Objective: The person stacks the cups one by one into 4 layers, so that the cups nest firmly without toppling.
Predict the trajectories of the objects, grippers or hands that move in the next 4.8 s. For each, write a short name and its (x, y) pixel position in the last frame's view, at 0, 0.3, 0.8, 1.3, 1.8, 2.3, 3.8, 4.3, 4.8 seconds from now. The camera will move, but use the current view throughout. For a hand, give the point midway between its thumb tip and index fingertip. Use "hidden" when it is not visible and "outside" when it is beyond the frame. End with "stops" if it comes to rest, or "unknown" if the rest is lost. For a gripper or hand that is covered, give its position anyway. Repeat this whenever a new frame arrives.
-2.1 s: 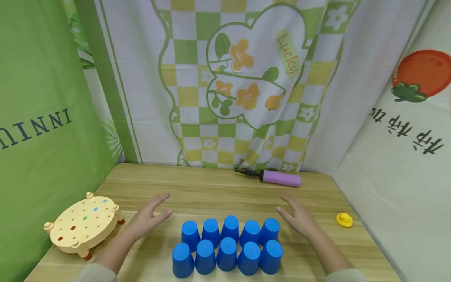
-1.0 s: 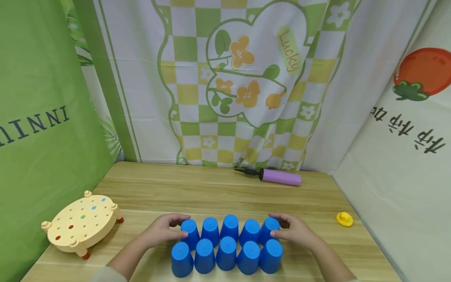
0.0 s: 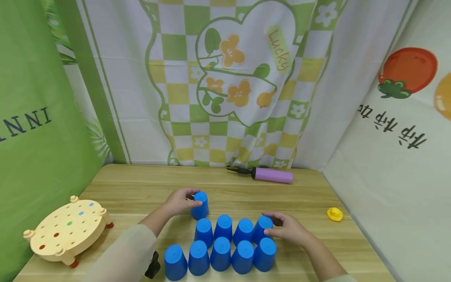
blue plastic cup: (263, 229) (263, 228) (263, 212) (252, 199) (236, 193) (222, 202) stops
blue plastic cup: (175, 262) (175, 262) (175, 262) (175, 262) (175, 262) (176, 261) (172, 214) (181, 206) (184, 207)
left hand: (205, 196) (206, 196) (202, 194) (189, 207) (181, 234) (182, 246) (177, 203) (186, 195) (189, 196)
right hand: (265, 220) (266, 218) (266, 202) (256, 190) (239, 185) (224, 192) (231, 192) (240, 203) (244, 219)

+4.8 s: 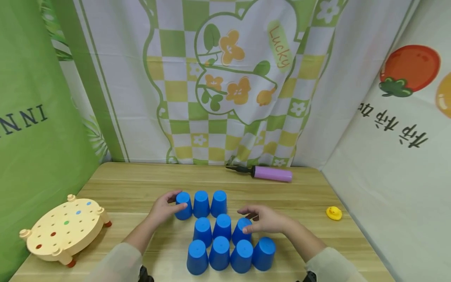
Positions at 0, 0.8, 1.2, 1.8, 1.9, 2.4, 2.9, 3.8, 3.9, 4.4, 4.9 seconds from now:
blue plastic cup: (242, 230) (243, 230) (245, 218) (242, 204) (242, 204) (241, 205) stops
blue plastic cup: (202, 230) (202, 230) (202, 230) (202, 230) (202, 230) (202, 230) (203, 231) (203, 231) (203, 231) (200, 226) (195, 198)
left hand: (188, 195) (191, 195) (192, 195) (188, 195) (184, 194) (196, 205) (206, 218) (208, 221) (208, 221) (205, 216) (196, 187)
right hand: (243, 219) (245, 224) (248, 209) (244, 196) (244, 196) (243, 197) (243, 197) (249, 198) (252, 199) (265, 214) (267, 230)

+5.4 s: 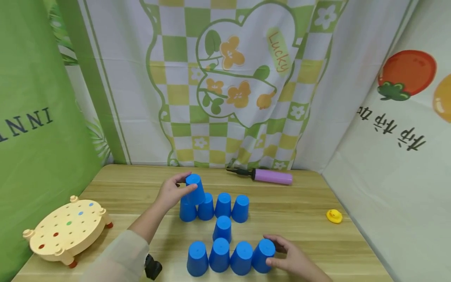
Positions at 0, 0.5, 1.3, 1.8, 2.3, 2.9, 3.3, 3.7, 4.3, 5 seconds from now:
blue plastic cup: (264, 256) (263, 256) (266, 248) (264, 228) (253, 207) (241, 195) (237, 189) stops
blue plastic cup: (197, 259) (197, 259) (197, 259) (197, 259) (197, 259) (198, 259) (198, 258) (197, 259) (192, 242) (203, 200)
left hand: (198, 177) (202, 177) (200, 179) (194, 189) (199, 219) (202, 240) (204, 244) (204, 244) (197, 227) (207, 189)
right hand: (267, 245) (268, 247) (269, 238) (269, 219) (258, 200) (244, 187) (241, 182) (239, 182) (240, 183) (252, 193)

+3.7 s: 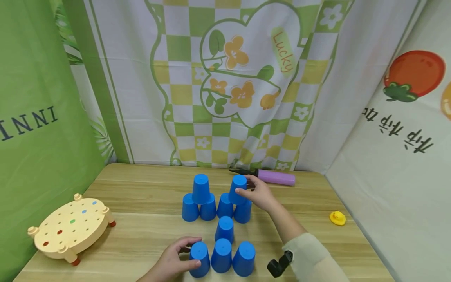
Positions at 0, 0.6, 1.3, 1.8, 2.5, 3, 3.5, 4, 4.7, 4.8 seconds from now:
blue plastic cup: (199, 259) (194, 242) (206, 200) (216, 185) (219, 182) (220, 187) stops
blue plastic cup: (245, 259) (245, 259) (245, 259) (245, 259) (245, 259) (245, 259) (245, 259) (244, 259) (250, 248) (252, 243)
left hand: (206, 245) (199, 227) (209, 189) (220, 174) (223, 171) (224, 176) (225, 179) (225, 178) (214, 178) (211, 179)
right hand: (242, 183) (242, 183) (255, 194) (258, 216) (263, 234) (260, 239) (254, 244) (248, 248) (255, 239) (258, 234)

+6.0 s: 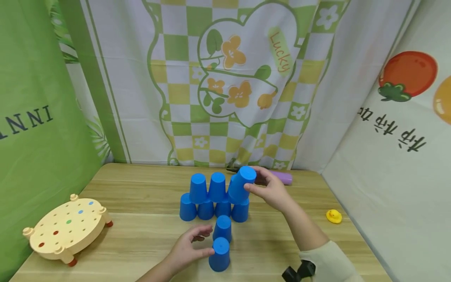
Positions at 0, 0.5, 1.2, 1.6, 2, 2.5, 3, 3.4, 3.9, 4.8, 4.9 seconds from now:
blue plastic cup: (242, 184) (236, 171) (232, 168) stops
blue plastic cup: (220, 255) (220, 255) (220, 255) (201, 223) (194, 181) (201, 164) stops
left hand: (218, 234) (225, 243) (225, 244) (204, 214) (195, 175) (204, 156) (207, 157) (207, 158) (205, 166) (205, 170) (205, 170)
right hand: (249, 177) (242, 163) (236, 160) (237, 161) (238, 163) (239, 169) (249, 175) (254, 188) (247, 206) (225, 226) (224, 227)

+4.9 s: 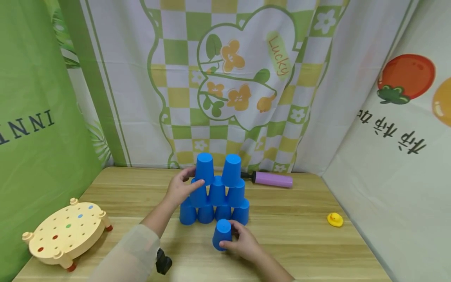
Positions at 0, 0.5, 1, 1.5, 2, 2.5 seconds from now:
blue plastic cup: (223, 234) (226, 228) (236, 194) (233, 151) (224, 142) (219, 144)
right hand: (224, 230) (230, 221) (240, 190) (237, 149) (228, 138) (223, 141)

